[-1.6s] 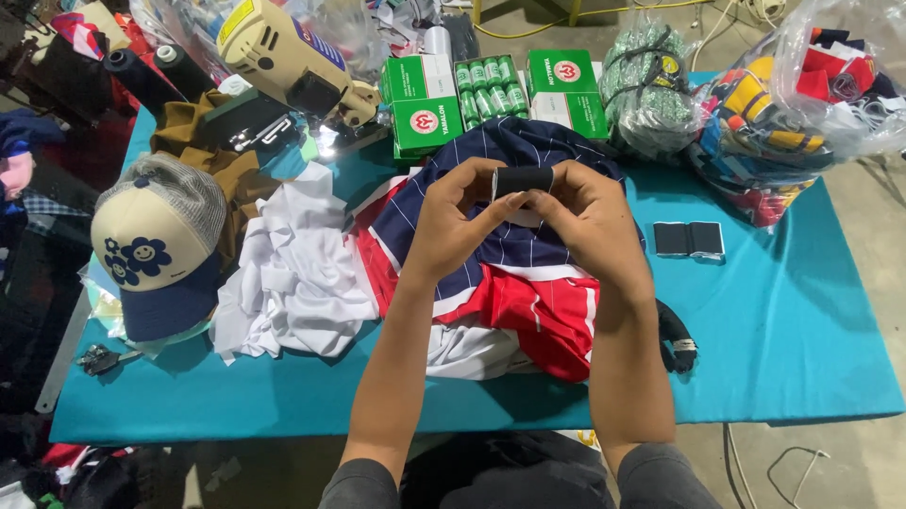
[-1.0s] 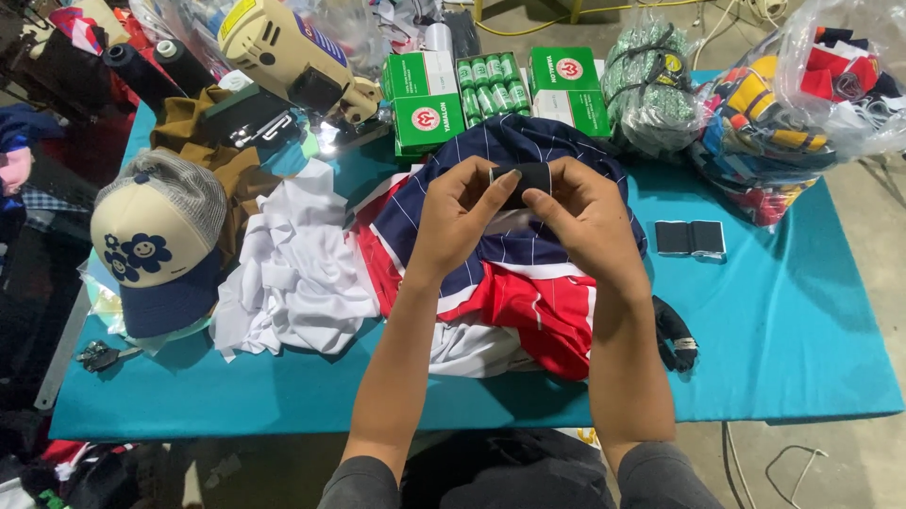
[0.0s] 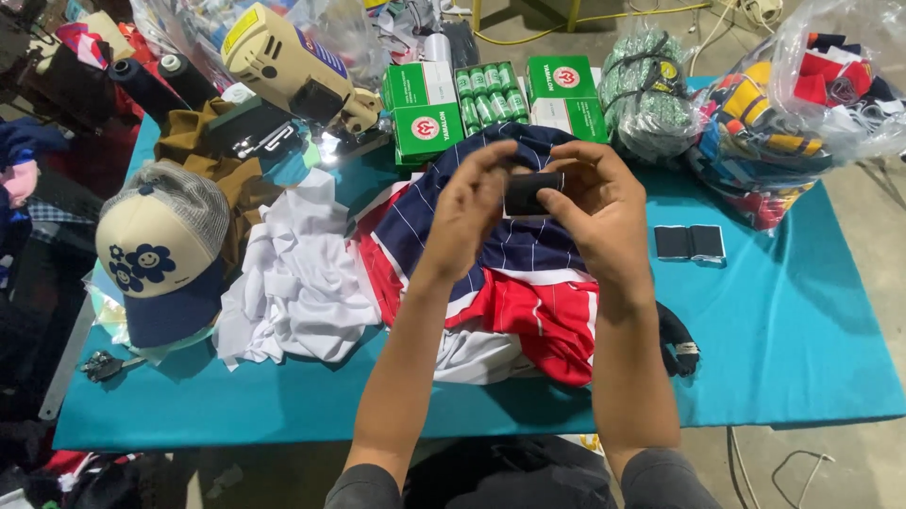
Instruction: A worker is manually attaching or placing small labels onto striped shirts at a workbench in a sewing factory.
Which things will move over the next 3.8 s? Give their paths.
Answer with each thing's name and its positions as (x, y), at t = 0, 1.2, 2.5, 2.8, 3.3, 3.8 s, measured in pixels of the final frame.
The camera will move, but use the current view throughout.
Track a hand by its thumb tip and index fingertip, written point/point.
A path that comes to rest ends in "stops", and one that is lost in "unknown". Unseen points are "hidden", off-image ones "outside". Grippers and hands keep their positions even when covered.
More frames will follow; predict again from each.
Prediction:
black fabric label strip with white edges: (532, 192) (519, 187) (530, 189) (523, 182) (520, 179) (685, 110)
left hand: (504, 180)/(516, 148) (509, 187)/(514, 190) (514, 191)/(519, 175) (519, 188)/(520, 172) (519, 188)/(519, 176) (517, 192)/(517, 197)
right hand: (541, 194)/(553, 152) (524, 199)/(519, 196) (535, 190)/(529, 164) (535, 187)/(533, 176) (533, 178)/(526, 179) (708, 111)/(713, 100)

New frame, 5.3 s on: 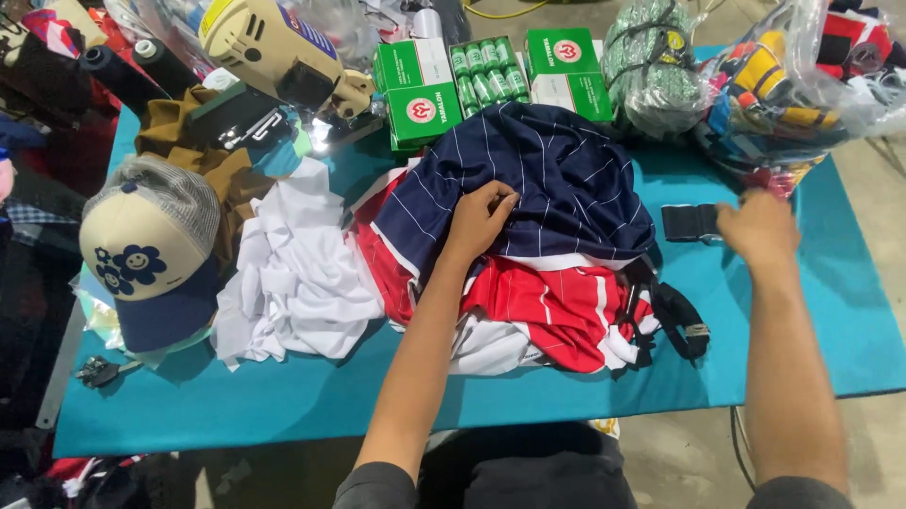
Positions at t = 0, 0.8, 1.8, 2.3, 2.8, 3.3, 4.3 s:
black fabric label strip with white edges: (695, 222) (608, 175) (532, 187) (532, 186) (531, 192) (522, 194) (518, 179)
left hand: (516, 195)/(517, 200) (536, 185)/(546, 173) (516, 189)/(519, 164) (517, 184)/(518, 167) (518, 188)/(518, 168) (513, 176)/(516, 168) (523, 186)/(514, 168)
right hand: (715, 202)/(732, 209) (614, 174)/(615, 148) (538, 179)/(541, 160) (535, 183)/(535, 160) (541, 176)/(533, 163) (531, 178)/(527, 163) (529, 199)/(520, 174)

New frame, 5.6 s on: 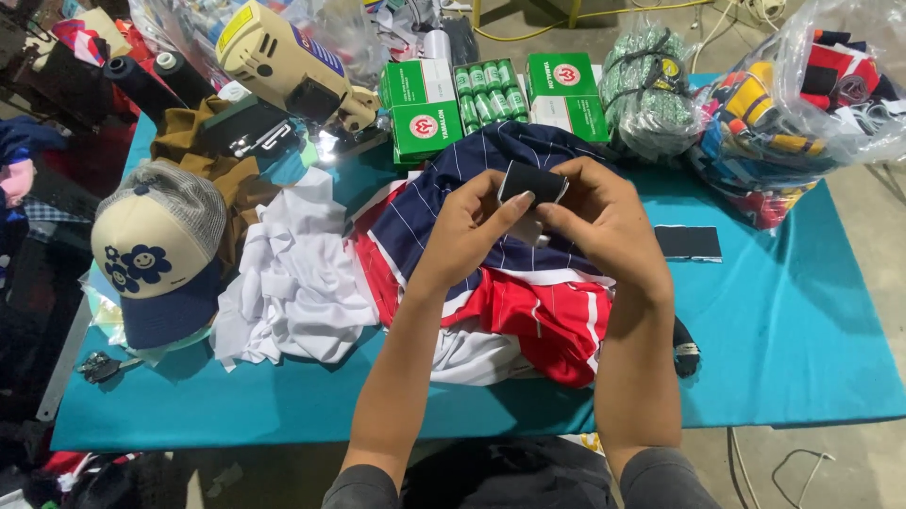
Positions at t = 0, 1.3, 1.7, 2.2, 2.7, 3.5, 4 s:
black fabric label strip with white edges: (532, 187) (529, 205) (532, 188) (532, 202) (524, 196) (531, 188) (523, 190)
left hand: (530, 207)/(535, 192) (501, 217)/(526, 177) (525, 210)/(536, 183) (517, 215)/(528, 179) (520, 200)/(521, 196) (526, 206)/(525, 185) (518, 204)/(517, 185)
right hand: (538, 213)/(542, 187) (548, 202)/(544, 176) (545, 200)/(547, 172) (574, 188)/(554, 179) (524, 205)/(524, 191) (540, 196)/(537, 186) (532, 214)/(530, 187)

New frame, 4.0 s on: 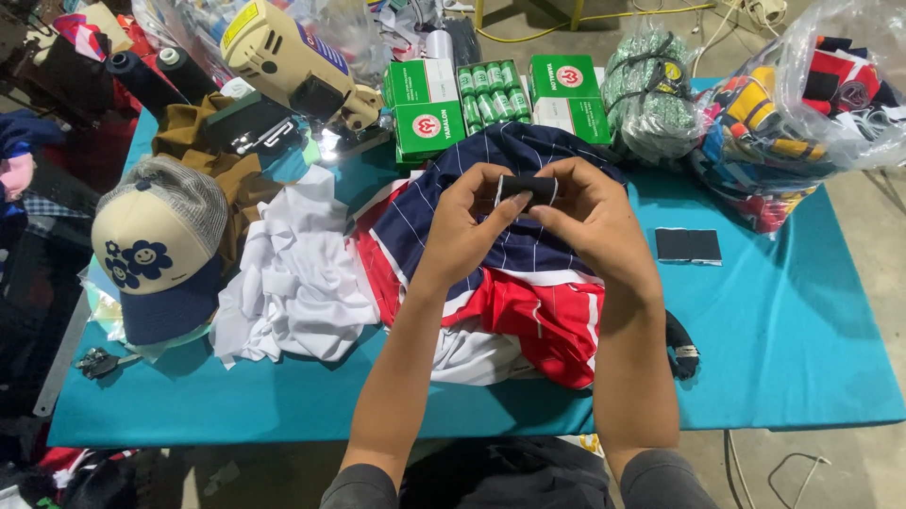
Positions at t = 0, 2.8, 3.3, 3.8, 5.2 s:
black fabric label strip with white edges: (688, 245) (688, 245) (688, 245) (696, 193) (523, 174)
left hand: (522, 204)/(521, 185) (522, 223)/(525, 221) (523, 222)/(527, 219) (521, 217)/(524, 215) (492, 172)/(494, 161)
right hand: (535, 214)/(534, 186) (837, 99)/(839, 91) (712, 221)/(723, 220) (693, 203)/(725, 216) (546, 185)/(564, 139)

